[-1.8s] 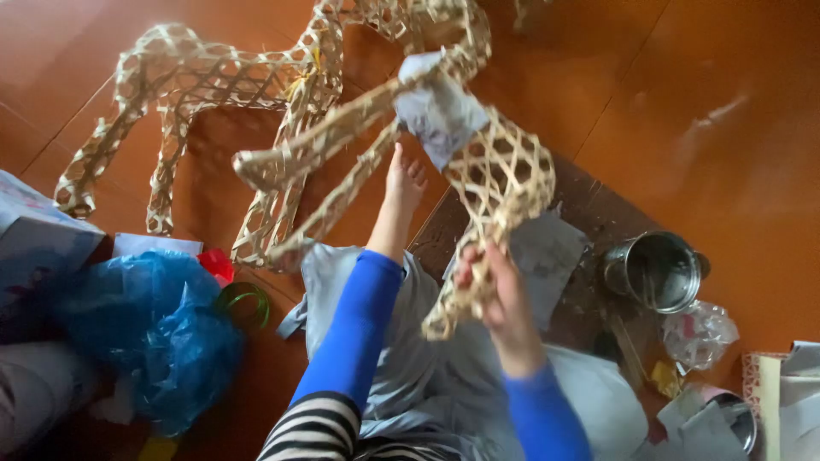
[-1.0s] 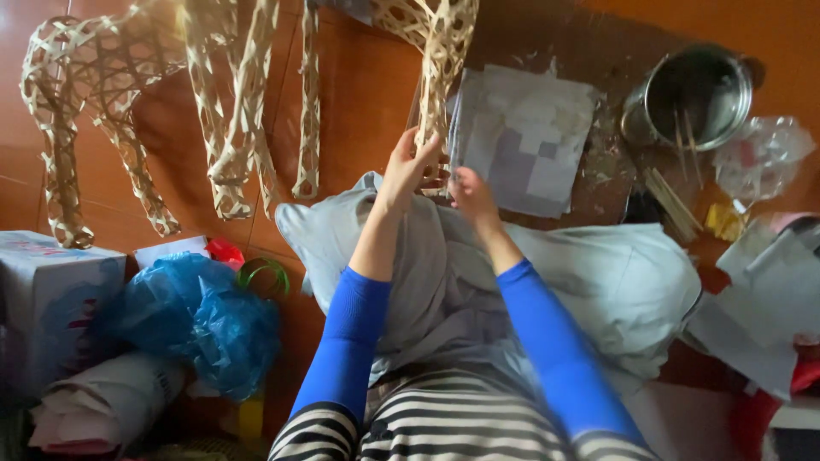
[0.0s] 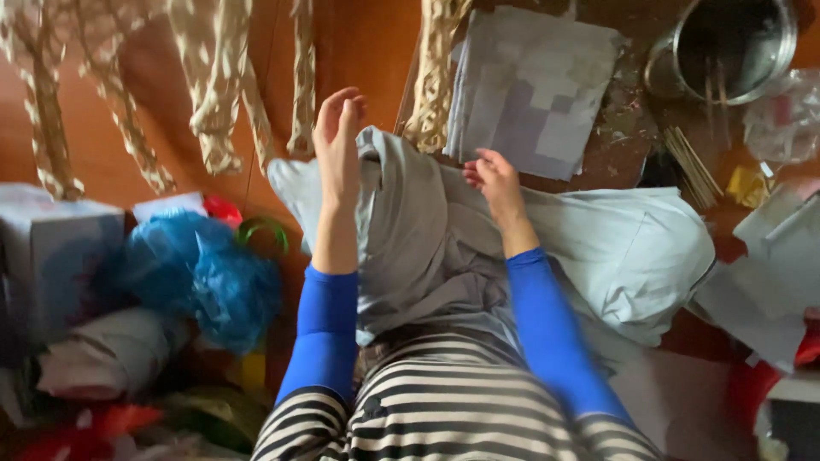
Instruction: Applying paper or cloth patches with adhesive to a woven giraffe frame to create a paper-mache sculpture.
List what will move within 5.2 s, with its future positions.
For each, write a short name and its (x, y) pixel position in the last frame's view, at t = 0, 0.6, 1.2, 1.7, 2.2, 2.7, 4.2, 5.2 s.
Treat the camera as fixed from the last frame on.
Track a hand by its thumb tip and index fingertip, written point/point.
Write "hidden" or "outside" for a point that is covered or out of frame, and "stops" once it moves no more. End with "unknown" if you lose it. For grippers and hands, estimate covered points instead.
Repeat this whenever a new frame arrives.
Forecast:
blue plastic bag: (199, 275) (199, 275) (199, 275) (192, 306) (224, 360) (222, 345) stops
white notebook: (169, 206) (169, 206) (169, 206) (169, 206) (169, 206) (178, 247) (363, 267) (353, 264)
left hand: (349, 103)/(355, 91) (286, 195)/(271, 179) (268, 232)/(265, 230) (219, 261)/(210, 249) (288, 324)/(278, 329) (209, 224)/(206, 223) (299, 261)/(296, 235) (297, 275)/(286, 275)
right hand: (480, 159)/(475, 150) (394, 358)/(361, 347) (346, 415)/(344, 404) unknown

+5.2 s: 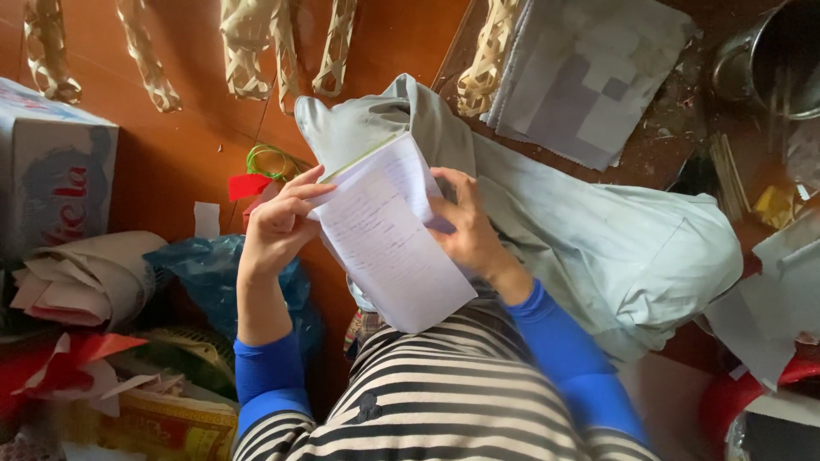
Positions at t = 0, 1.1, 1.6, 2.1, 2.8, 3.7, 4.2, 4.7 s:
white notebook: (384, 224) (404, 240) (364, 176) (114, 187) (110, 193) (193, 162) stops
white handwritten paper sheet: hidden (384, 234) (408, 255) (473, 155) (490, 251) (348, 227) stops
pair of wooden glue swabs: (779, 102) (779, 102) (779, 102) (779, 102) (779, 102) (779, 102) outside (815, 145)
grey paper patch: (592, 77) (592, 77) (592, 77) (592, 77) (592, 77) (592, 77) (591, 105) (598, 110)
left hand: (324, 226)/(315, 224) (336, 186)/(333, 162) (309, 192)/(311, 189) (69, 237)/(69, 223) (135, 238)/(103, 243) (530, 142)/(526, 134) (523, 135)/(513, 133) (531, 123)/(526, 119)
right hand: (421, 232)/(424, 200) (426, 248)/(401, 222) (408, 281)/(389, 283) (535, 183)/(538, 159) (529, 195)/(522, 185) (591, 211)/(592, 209) (765, 179)/(796, 162) (705, 187)/(703, 172)

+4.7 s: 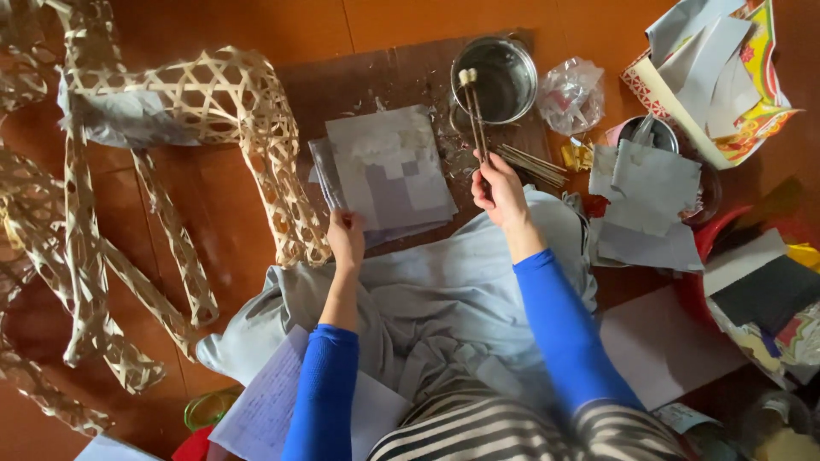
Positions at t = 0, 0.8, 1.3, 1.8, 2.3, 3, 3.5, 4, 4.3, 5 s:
white handwritten paper sheet: (282, 403) (282, 403) (282, 403) (282, 403) (282, 403) (282, 403) (282, 403) (282, 403) (282, 403) (316, 418)
pair of wooden glue swabs: (475, 115) (393, 148) (362, 240) (396, 243) (363, 216) (391, 140) (380, 250) (480, 144) (494, 128) (476, 111)
grey paper patch: (387, 170) (372, 181) (366, 174) (369, 173) (366, 173) (361, 174) (364, 173) (362, 185) (341, 186) (341, 186)
left hand: (355, 213)/(351, 213) (360, 223)/(352, 226) (344, 221)/(352, 220) (348, 226)/(356, 226) (345, 226)/(353, 226) (346, 222)/(353, 222) (344, 226)/(352, 230) (343, 235)/(348, 240) (362, 244)/(360, 258) (215, 318)/(223, 303)
right hand: (481, 164)/(472, 156) (417, 183)/(419, 182) (402, 272)/(381, 248) (441, 268)/(436, 248) (402, 237)/(400, 228) (408, 167)/(405, 162) (417, 273)/(405, 254) (499, 192)/(501, 190) (447, 187)/(449, 182) (315, 393)/(318, 386)

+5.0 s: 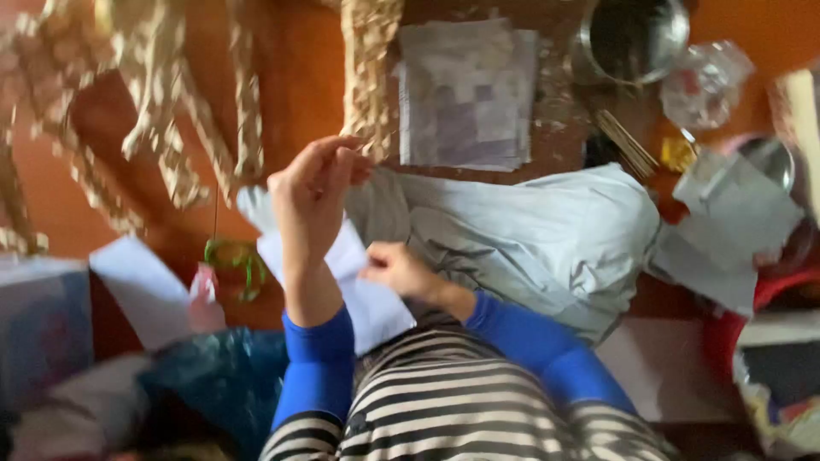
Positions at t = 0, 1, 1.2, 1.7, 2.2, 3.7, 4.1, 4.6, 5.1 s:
woven bamboo giraffe frame with paper patch: (368, 26) outside outside outside outside outside outside outside outside
white handwritten paper sheet: (359, 292) (483, 229) (452, 156) (407, 79) (420, 80) (390, 86) (402, 81) (400, 78) (399, 68)
left hand: (340, 150)/(349, 140) (394, 91)/(397, 93) (410, 117)/(413, 115) (377, 31)/(366, 40) (402, 22)/(391, 40) (382, 52)/(373, 14) (421, 102)/(398, 43) (420, 108)/(414, 66) (405, 84)/(421, 92)
right hand: (363, 271)/(366, 267) (547, 198)/(544, 186) (544, 128)/(550, 111) (445, 113)/(449, 112) (453, 93)/(468, 66) (399, 38)/(396, 53) (404, 30)/(400, 52) (436, 40)/(430, 80) (398, 118)/(402, 113)

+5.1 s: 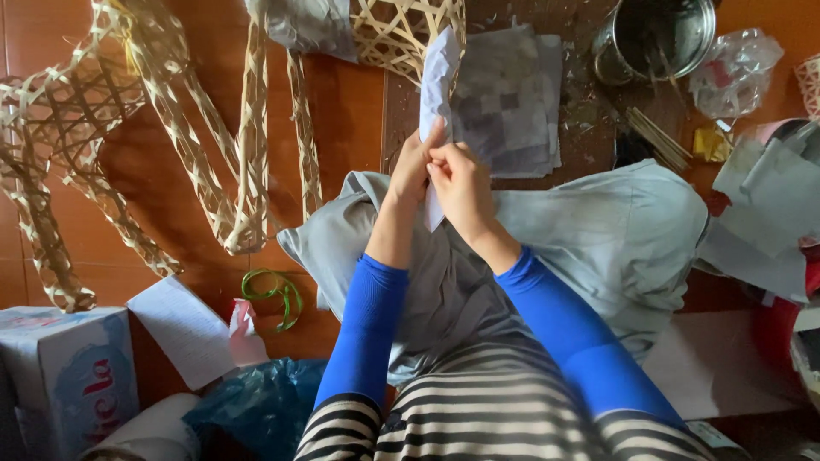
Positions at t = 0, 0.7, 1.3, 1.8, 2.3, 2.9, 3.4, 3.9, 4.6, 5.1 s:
woven bamboo giraffe frame with paper patch: (369, 28) (374, 35) (379, 28) (375, 14) outside outside outside outside outside outside
white handwritten paper sheet: (437, 115) (438, 115) (433, 111) (426, 101) (427, 101) (436, 101) hidden hidden (463, 181) (453, 183)
grey paper patch: (502, 102) (502, 102) (502, 102) (502, 102) (522, 65) (332, 295) (361, 124) (402, 110) (429, 83) (404, 91)
left hand: (435, 119)/(449, 122) (451, 130)/(449, 129) (445, 130)/(445, 130) (433, 124)/(437, 122) (438, 125)/(439, 125) (450, 114)/(452, 114) (408, 84)/(416, 82) (336, 134)/(352, 129) (398, 99)/(413, 94) (351, 105)/(366, 95)
right hand: (433, 159)/(438, 153) (443, 215)/(446, 208) (436, 210)/(427, 216) (463, 181)/(447, 153) (529, 80)/(535, 83) (489, 221)/(474, 220) outside outside (436, 35)/(483, 11) (429, 48)/(450, 20)

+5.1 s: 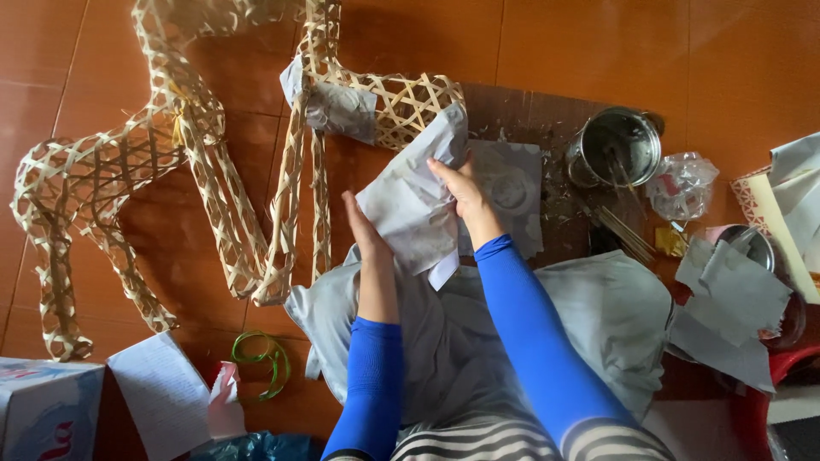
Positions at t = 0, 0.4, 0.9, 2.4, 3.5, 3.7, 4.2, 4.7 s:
woven bamboo giraffe frame with paper patch: (384, 110) (378, 116) (383, 116) (386, 130) (392, 114) (389, 114) (391, 114) (384, 114)
grey paper patch: (413, 199) (401, 202) (431, 195) (452, 189) (459, 193) (457, 192) (450, 179) (446, 174)
left hand: (358, 199)/(370, 191) (422, 175)/(401, 147) (457, 183)/(424, 150) (462, 168)/(460, 167) (458, 165)/(463, 166) (457, 164)/(452, 160) (452, 205)/(463, 209) (429, 193)/(456, 190)
right hand: (428, 162)/(444, 141) (426, 174)/(441, 156) (470, 169)/(438, 172) (447, 272)/(471, 212) (491, 204)/(462, 191) (485, 203)/(465, 191) (452, 194)/(444, 189) (429, 191)/(426, 166)

